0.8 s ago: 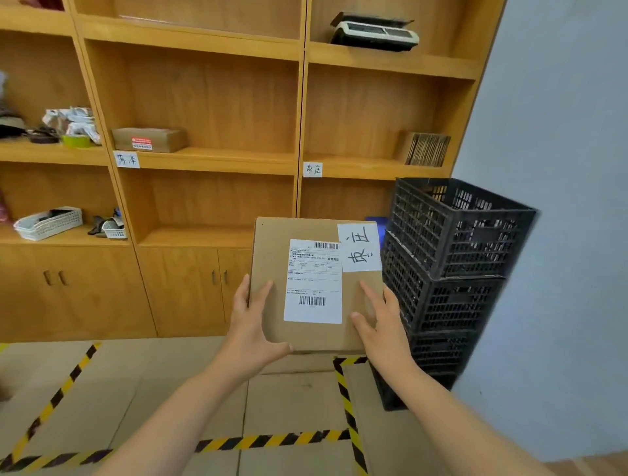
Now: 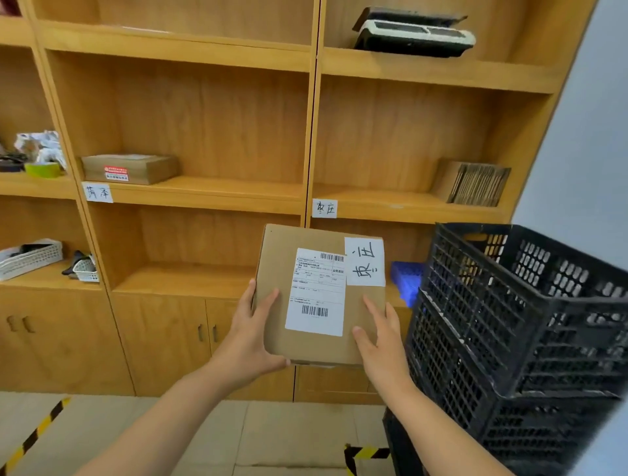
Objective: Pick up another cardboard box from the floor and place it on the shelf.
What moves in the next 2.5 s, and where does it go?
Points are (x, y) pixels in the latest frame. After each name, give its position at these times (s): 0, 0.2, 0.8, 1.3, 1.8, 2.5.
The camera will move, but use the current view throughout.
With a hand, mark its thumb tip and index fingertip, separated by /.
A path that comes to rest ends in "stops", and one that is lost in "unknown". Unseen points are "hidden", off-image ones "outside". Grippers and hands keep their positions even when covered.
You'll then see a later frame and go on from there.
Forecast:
brown cardboard box with white shipping label and handwritten note: (321, 294) (330, 269) (357, 220) (353, 190) (351, 181) (348, 177)
left hand: (294, 359)/(273, 282) (309, 322)/(291, 260) (342, 256)/(330, 217) (341, 218)/(329, 185) (340, 200)/(333, 182) (328, 189)/(333, 181)
right hand: (356, 325)/(364, 292) (359, 295)/(368, 266) (375, 240)/(390, 214) (367, 210)/(374, 193) (366, 193)/(369, 184) (366, 183)/(365, 174)

